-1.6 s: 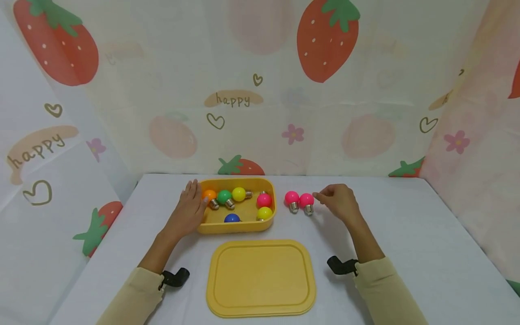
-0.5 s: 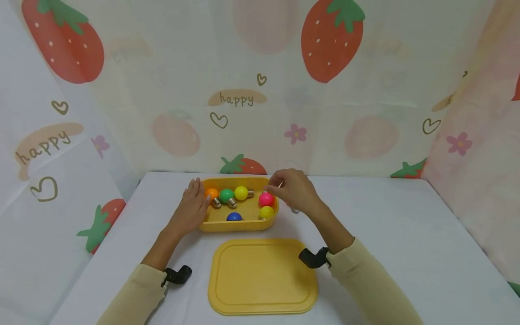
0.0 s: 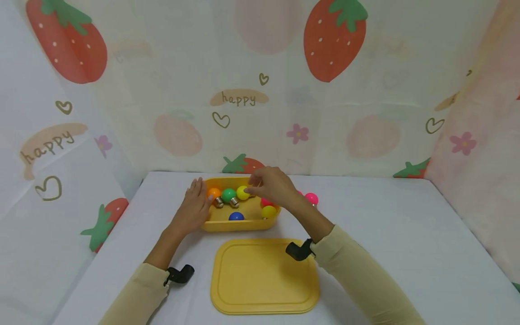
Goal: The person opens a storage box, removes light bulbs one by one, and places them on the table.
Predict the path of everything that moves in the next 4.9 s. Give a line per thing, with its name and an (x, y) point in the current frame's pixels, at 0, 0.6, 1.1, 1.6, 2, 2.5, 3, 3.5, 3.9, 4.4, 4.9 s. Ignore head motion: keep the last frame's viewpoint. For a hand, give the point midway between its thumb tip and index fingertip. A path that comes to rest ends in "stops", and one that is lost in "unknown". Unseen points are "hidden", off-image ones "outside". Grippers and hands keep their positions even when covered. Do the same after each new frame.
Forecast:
orange light bulb: (215, 196) (215, 196) (215, 196) (215, 196) (215, 196) (216, 193) (215, 194) (218, 192) (226, 187) (241, 183) (257, 184)
right hand: (245, 187) (233, 193) (220, 189) (216, 190) (214, 189) (212, 192) (214, 191) (218, 189) (224, 184) (238, 180) (252, 180)

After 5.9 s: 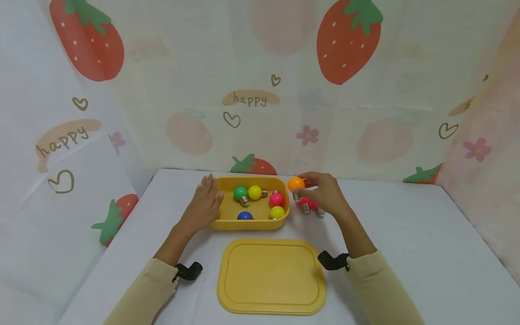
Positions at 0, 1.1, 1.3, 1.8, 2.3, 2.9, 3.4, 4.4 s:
orange light bulb: (296, 186) (331, 184) (335, 187) (338, 193) (338, 199) stops
right hand: (292, 182) (325, 181) (329, 183) (331, 191) (332, 195) (330, 196) (334, 191) (310, 182)

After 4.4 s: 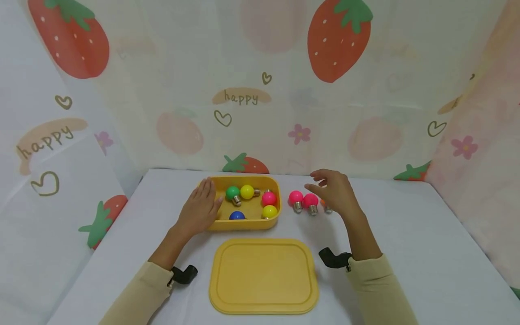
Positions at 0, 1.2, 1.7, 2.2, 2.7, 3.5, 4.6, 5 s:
right hand: (302, 180) (256, 200) (248, 199) (242, 201) (237, 201) (231, 203) (229, 211) (232, 203)

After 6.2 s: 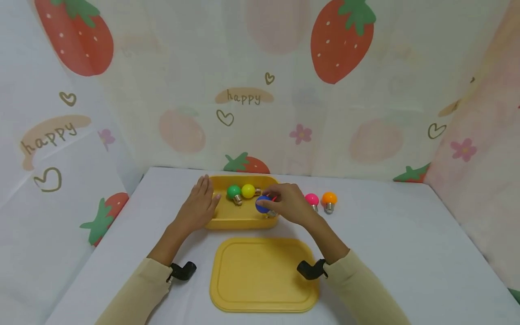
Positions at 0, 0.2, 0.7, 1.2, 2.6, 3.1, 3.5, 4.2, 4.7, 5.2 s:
blue light bulb: (263, 204) (270, 204) (291, 198) (312, 192) (347, 194) (347, 200) (346, 203) (346, 204) (356, 209) (356, 209)
right hand: (257, 198) (262, 199) (283, 192) (303, 185) (339, 185) (340, 191) (339, 193) (342, 192) (343, 188) (341, 180)

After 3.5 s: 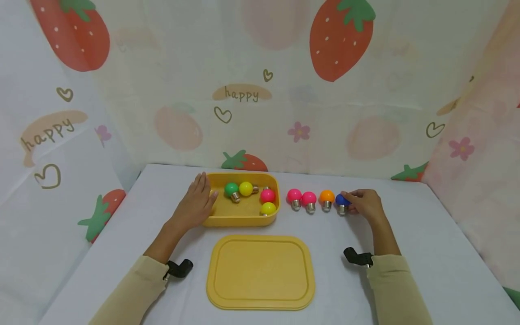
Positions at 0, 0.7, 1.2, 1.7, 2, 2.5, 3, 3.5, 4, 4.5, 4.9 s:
blue light bulb: (343, 201) (343, 203) (351, 207) stops
right hand: (337, 192) (339, 190) (341, 186) (339, 179) (335, 175) (318, 176) (299, 183) (281, 189) (264, 195) (258, 204) (259, 205)

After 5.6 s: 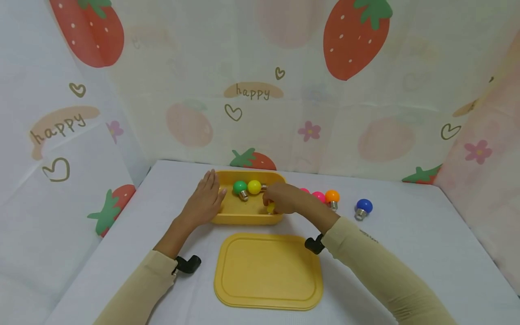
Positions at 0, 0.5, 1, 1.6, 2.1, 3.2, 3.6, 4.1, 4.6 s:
yellow light bulb: (271, 207) (270, 201) (278, 195) (295, 200) (308, 208) (309, 220) stops
right hand: (266, 206) (263, 200) (273, 195) (290, 198) (301, 206) (301, 215) (301, 215) (304, 210) (296, 205)

